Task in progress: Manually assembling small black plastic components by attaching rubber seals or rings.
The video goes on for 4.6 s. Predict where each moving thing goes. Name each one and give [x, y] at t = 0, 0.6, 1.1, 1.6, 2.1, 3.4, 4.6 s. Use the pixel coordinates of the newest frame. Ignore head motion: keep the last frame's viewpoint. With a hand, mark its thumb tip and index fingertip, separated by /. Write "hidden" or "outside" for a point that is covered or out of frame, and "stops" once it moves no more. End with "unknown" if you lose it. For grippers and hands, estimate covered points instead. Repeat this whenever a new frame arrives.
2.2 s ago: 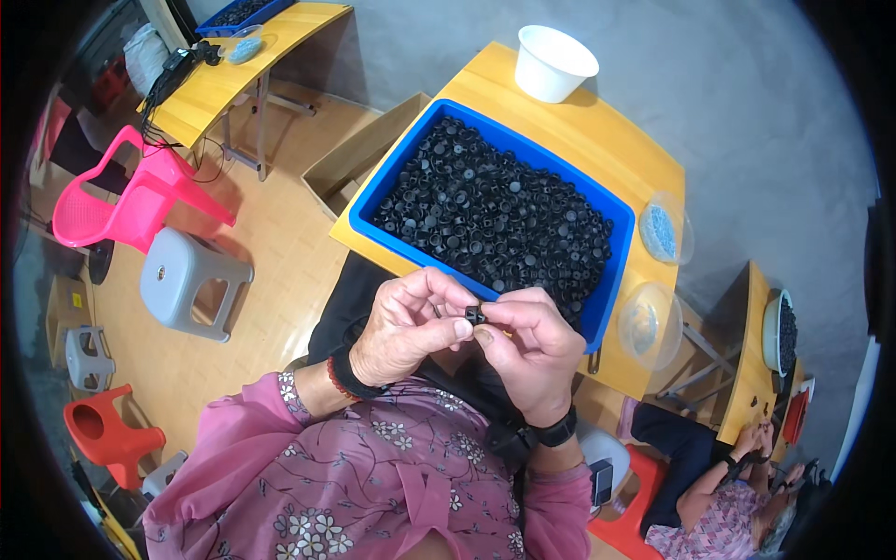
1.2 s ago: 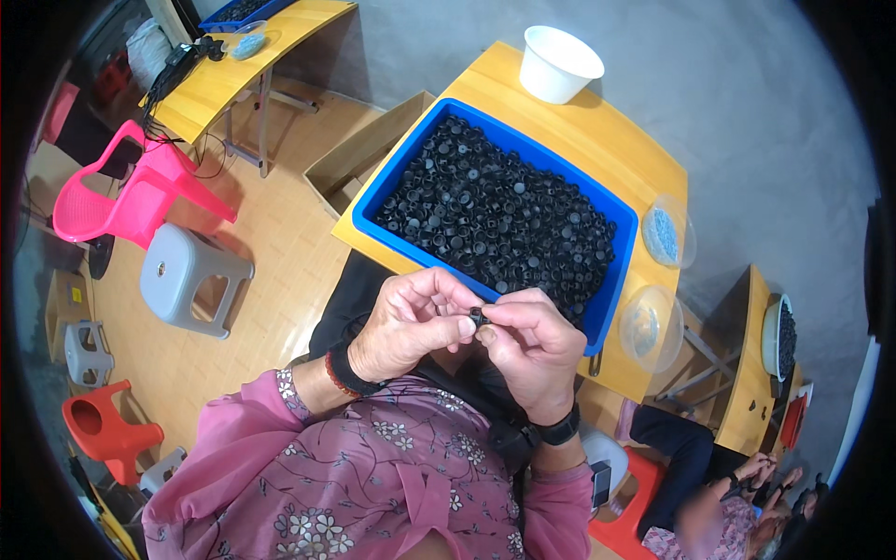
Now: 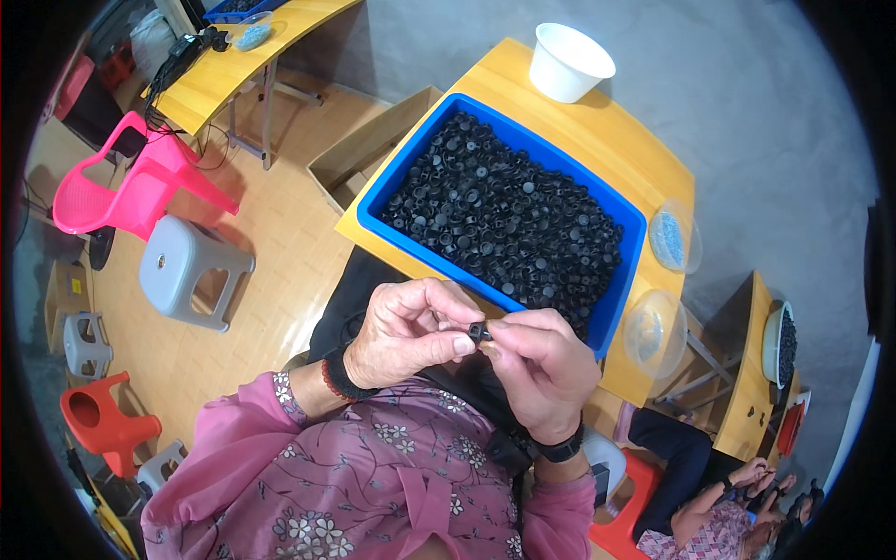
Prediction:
small black plastic cap: [477, 332] [474, 330] [478, 327] [469, 320] [473, 319] [474, 311] [475, 320]
left hand: [464, 345]/[468, 320] [463, 346]/[466, 321] [464, 342]/[465, 318] [459, 330]/[461, 308] stops
right hand: [493, 345]/[499, 327] [491, 345]/[494, 328] [492, 338]/[500, 322] [485, 335]/[490, 320] [485, 335]/[491, 319] [464, 330]/[489, 308] [490, 329]/[490, 312]

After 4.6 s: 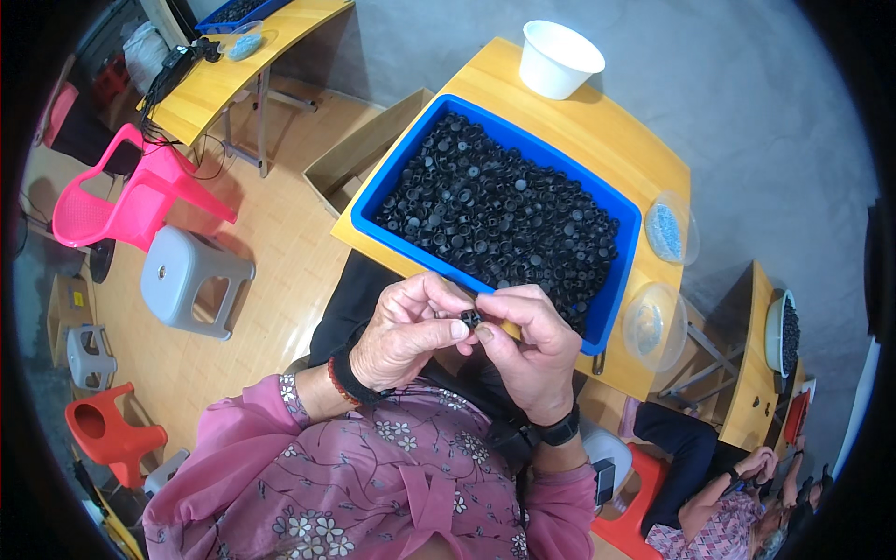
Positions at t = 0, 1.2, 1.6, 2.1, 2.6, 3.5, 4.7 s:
left hand: [459, 328]/[456, 306] [468, 337]/[470, 316] [461, 339]/[464, 317] [462, 344]/[465, 321] [462, 348]/[461, 323] [456, 348]/[457, 323] [454, 343]/[450, 320]
right hand: [486, 326]/[485, 309] [485, 334]/[494, 317] [486, 335]/[493, 320] [486, 340]/[491, 324] [484, 343]/[491, 322] [481, 342]/[488, 325] [472, 339]/[479, 313]

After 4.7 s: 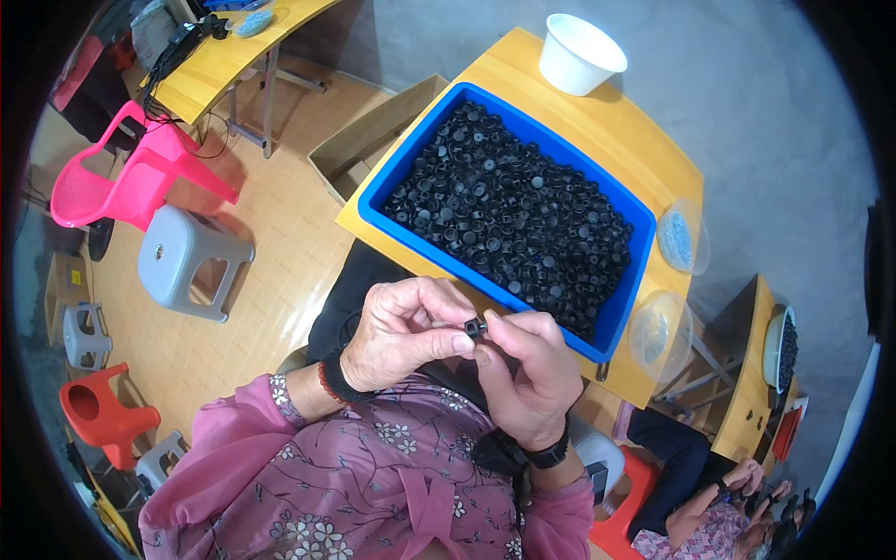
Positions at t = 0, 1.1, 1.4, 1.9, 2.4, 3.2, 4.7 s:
small black plastic cap: [475, 328] [489, 308] [486, 301] [479, 296] [482, 295] [488, 304] hidden
left hand: [463, 347]/[460, 323] [479, 321]/[480, 303] [474, 313]/[473, 292] [464, 306]/[464, 288] [464, 305]/[471, 284] [471, 312]/[476, 296] [469, 309]/[471, 295]
right hand: [482, 344]/[492, 318] [481, 320]/[504, 301] [480, 315]/[500, 289] [476, 310]/[495, 287] [483, 314]/[502, 286] [496, 312]/[505, 301] [468, 317]/[491, 300]

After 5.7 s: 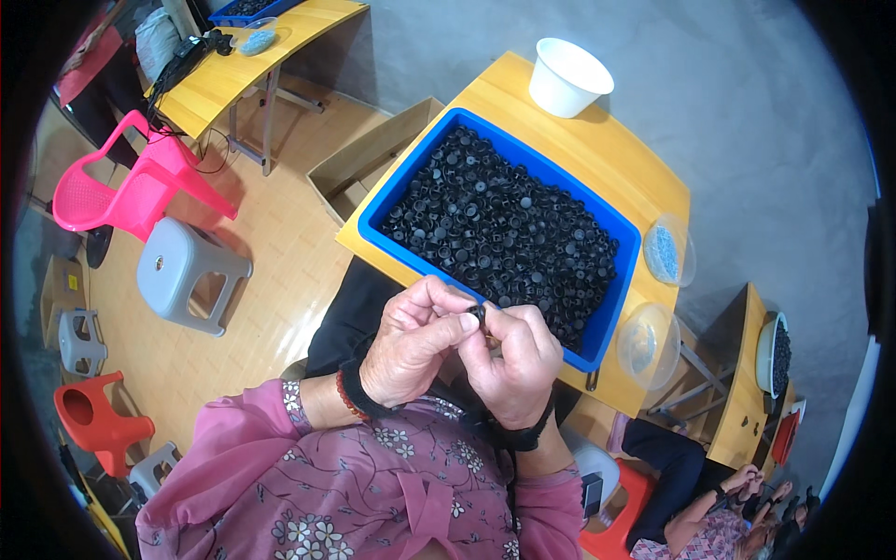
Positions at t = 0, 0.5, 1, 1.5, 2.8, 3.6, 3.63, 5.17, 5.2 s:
left hand: [468, 317]/[464, 308] [454, 304]/[456, 287] [466, 312]/[472, 301] [473, 340]/[470, 313] [467, 329]/[470, 309] [453, 319]/[464, 303] [453, 318]/[464, 303] [460, 326]/[470, 307] [460, 326]/[470, 308]
right hand: [468, 327]/[485, 312] [476, 326]/[508, 291] [487, 326]/[490, 305] [486, 333]/[495, 314] [488, 332]/[497, 309] [485, 328]/[490, 312] [486, 328]/[489, 313] [493, 330]/[498, 317] [493, 330]/[497, 317]

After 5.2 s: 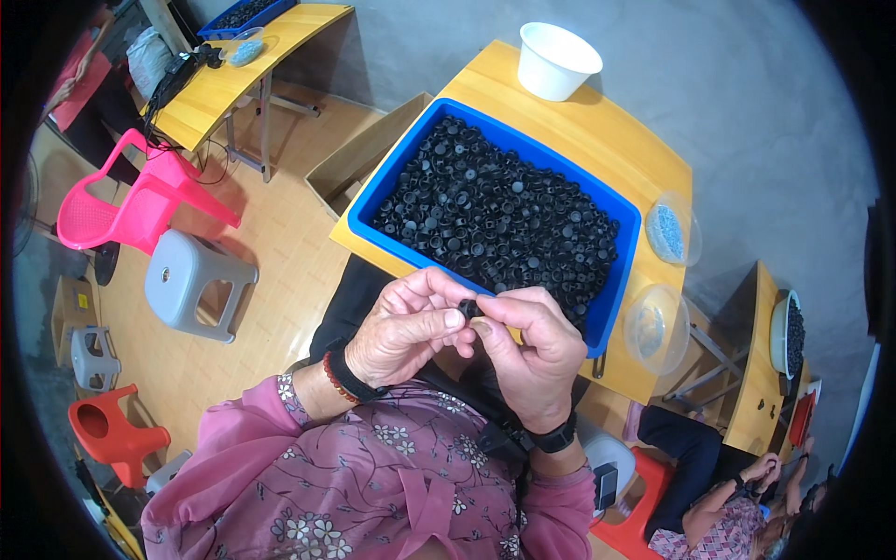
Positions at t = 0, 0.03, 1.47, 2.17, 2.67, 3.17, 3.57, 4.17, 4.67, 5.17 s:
right hand: [485, 317]/[488, 303] [485, 317]/[487, 303] [480, 325]/[491, 308] [483, 322]/[489, 312] [482, 321]/[489, 311] [480, 322]/[485, 310] [466, 319]/[478, 297] [469, 317]/[481, 296] [477, 318]/[482, 301] [476, 321]/[483, 303]

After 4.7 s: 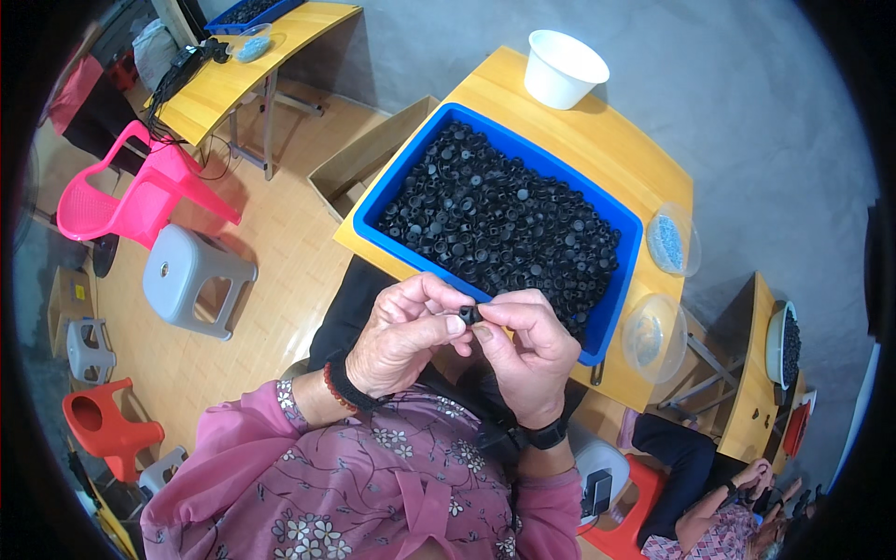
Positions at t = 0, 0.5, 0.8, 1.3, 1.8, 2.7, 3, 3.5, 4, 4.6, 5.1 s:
right hand: [480, 324]/[486, 307] [479, 327]/[487, 309] [477, 329]/[487, 313] [480, 332]/[490, 316] [479, 329]/[490, 314] [472, 328]/[480, 306] [457, 330]/[480, 308] [466, 324]/[485, 301] [469, 322]/[486, 296] [484, 323]/[485, 305] [475, 329]/[493, 314]

